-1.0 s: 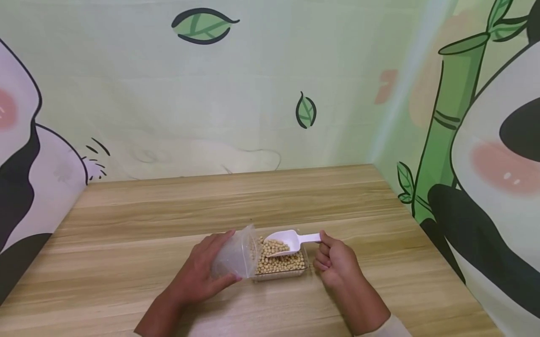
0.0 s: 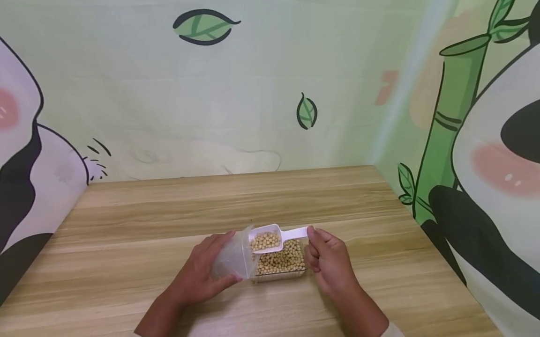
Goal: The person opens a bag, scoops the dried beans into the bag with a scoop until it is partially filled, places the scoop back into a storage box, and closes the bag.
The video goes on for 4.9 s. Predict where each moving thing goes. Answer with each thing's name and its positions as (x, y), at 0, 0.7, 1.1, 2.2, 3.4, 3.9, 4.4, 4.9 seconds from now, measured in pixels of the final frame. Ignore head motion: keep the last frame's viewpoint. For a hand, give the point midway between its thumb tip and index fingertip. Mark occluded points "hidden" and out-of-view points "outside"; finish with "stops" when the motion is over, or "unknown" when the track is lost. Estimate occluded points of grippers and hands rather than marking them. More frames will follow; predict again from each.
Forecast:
white plastic scoop: (275, 238) (293, 233) (298, 239) (294, 243) (292, 238) (275, 238) (278, 238) (300, 236)
right hand: (307, 233) (316, 224) (307, 227) (316, 230) (317, 226) (310, 234) (309, 234) (314, 223)

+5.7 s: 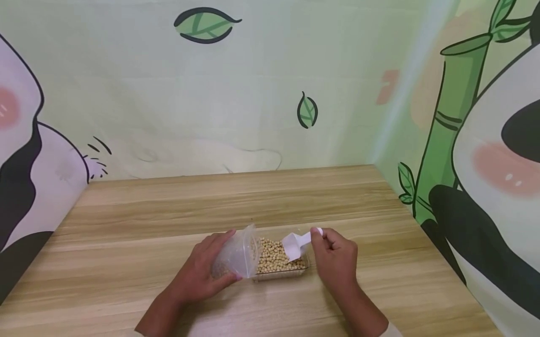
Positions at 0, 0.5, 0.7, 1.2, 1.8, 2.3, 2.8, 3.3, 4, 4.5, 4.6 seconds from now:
white plastic scoop: (299, 243) (296, 243) (295, 243) (293, 245) (291, 241) (281, 237) (275, 240) (296, 234) (301, 242) (297, 243) (297, 243)
right hand: (306, 231) (311, 227) (313, 229) (314, 231) (315, 228) (314, 229) (303, 233) (317, 224) (305, 231) (311, 227) (312, 226)

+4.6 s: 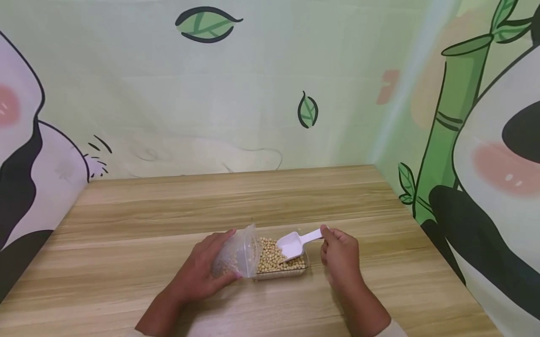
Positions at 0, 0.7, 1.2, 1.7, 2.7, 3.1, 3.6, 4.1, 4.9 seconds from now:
white plastic scoop: (297, 242) (293, 244) (289, 243) (288, 235) (279, 237) (302, 233) (298, 243) stops
right hand: (312, 226) (314, 231) (314, 230) (316, 225) (309, 230) (319, 224) (300, 234) (310, 231) (314, 230)

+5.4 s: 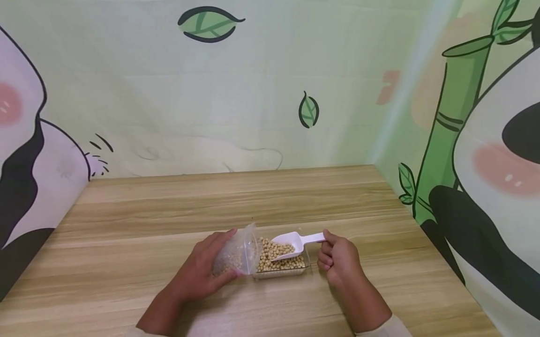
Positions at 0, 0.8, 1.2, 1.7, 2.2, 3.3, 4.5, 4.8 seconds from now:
white plastic scoop: (295, 242) (284, 236) (271, 240) (277, 236) (305, 234) (295, 243) (295, 239) (289, 236)
right hand: (316, 230) (315, 227) (304, 235) (307, 231) (319, 224) (309, 229) (318, 226) (316, 225)

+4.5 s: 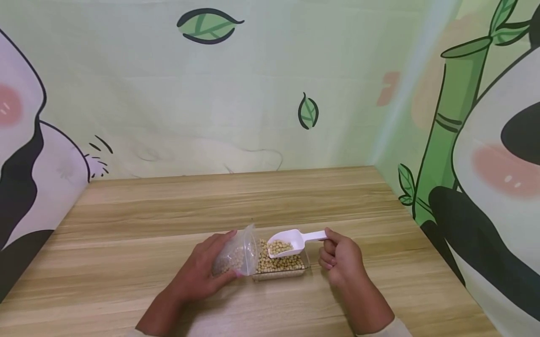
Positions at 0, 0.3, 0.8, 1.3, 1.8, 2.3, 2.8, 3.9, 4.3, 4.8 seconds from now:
white plastic scoop: (294, 241) (289, 238) (267, 241) (274, 240) (300, 241) (298, 245) (296, 245) (291, 237) (274, 236) (265, 246)
right hand: (317, 227) (316, 226) (297, 240) (299, 234) (306, 231) (304, 235) (311, 230) (315, 226) (303, 230) (291, 241)

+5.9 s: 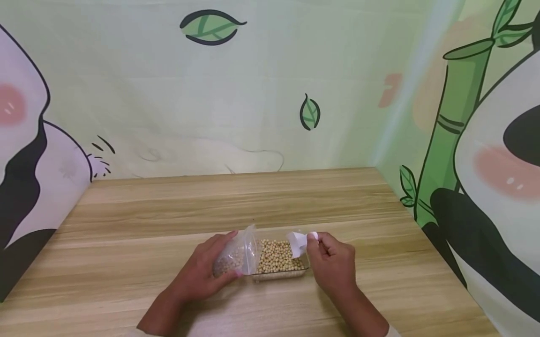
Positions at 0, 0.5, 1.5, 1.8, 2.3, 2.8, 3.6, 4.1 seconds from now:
white plastic scoop: (300, 242) (296, 245) (292, 244) (291, 241) (277, 239) (264, 248) (298, 238) (298, 246)
right hand: (303, 233) (310, 232) (315, 231) (315, 228) (311, 233) (297, 245) (311, 229) (301, 237)

